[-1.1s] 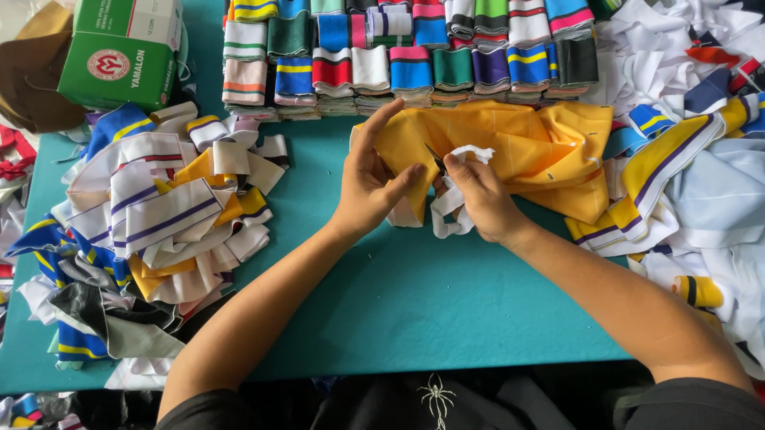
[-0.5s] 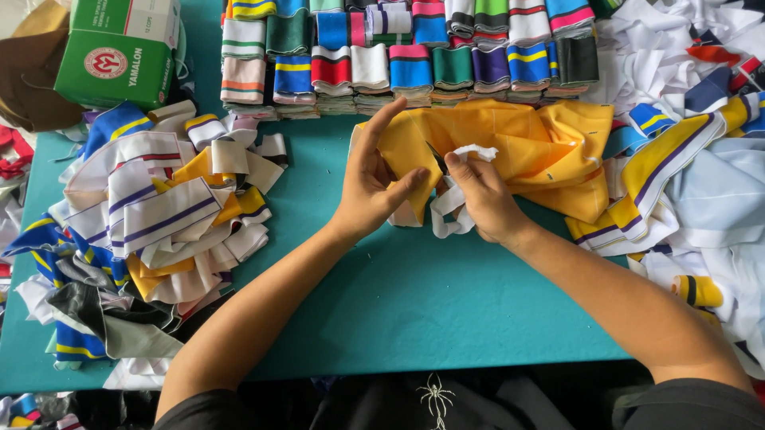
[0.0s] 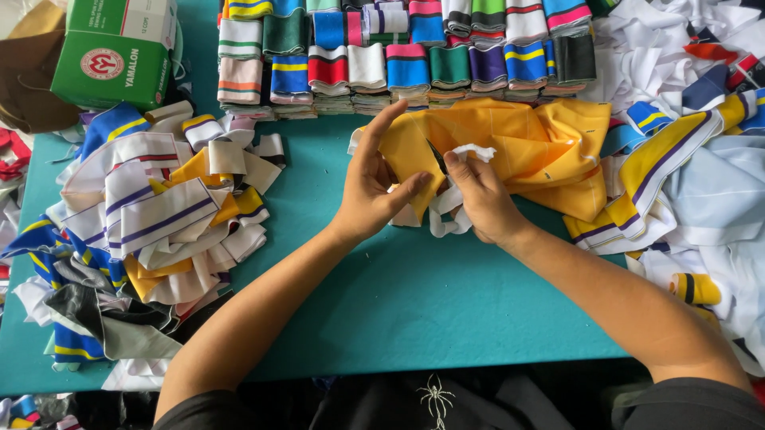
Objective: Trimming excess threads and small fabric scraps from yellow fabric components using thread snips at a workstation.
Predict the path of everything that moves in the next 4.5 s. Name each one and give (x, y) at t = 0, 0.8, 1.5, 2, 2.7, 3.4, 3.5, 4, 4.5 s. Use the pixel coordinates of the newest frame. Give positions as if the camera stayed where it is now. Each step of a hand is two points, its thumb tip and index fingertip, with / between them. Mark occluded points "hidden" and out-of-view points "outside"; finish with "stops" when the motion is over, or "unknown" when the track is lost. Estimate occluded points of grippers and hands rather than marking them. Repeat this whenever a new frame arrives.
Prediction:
yellow fabric piece: (502, 143) (505, 143) (504, 144) (505, 145) (459, 152) (479, 138) (471, 138) (465, 134) (459, 136)
black thread snips with white cloth wrap: (453, 174) (456, 173) (456, 172) (458, 172) (517, 131) (557, 110) (527, 134) (480, 152) (470, 146)
left hand: (429, 177)/(397, 98) (438, 191)/(412, 110) (443, 201)/(421, 111) (443, 201)/(421, 111) (358, 126)/(358, 88) (397, 147)/(405, 121) (397, 155)/(408, 118) (416, 172)/(416, 150) (379, 143)/(365, 115)
right hand: (449, 148)/(452, 192) (444, 143)/(455, 193) (438, 147)/(449, 197) (435, 150)/(450, 199) (485, 146)/(506, 116) (526, 104)/(526, 109) (507, 105)/(502, 134) (446, 174)/(462, 160) (444, 160)/(463, 141)

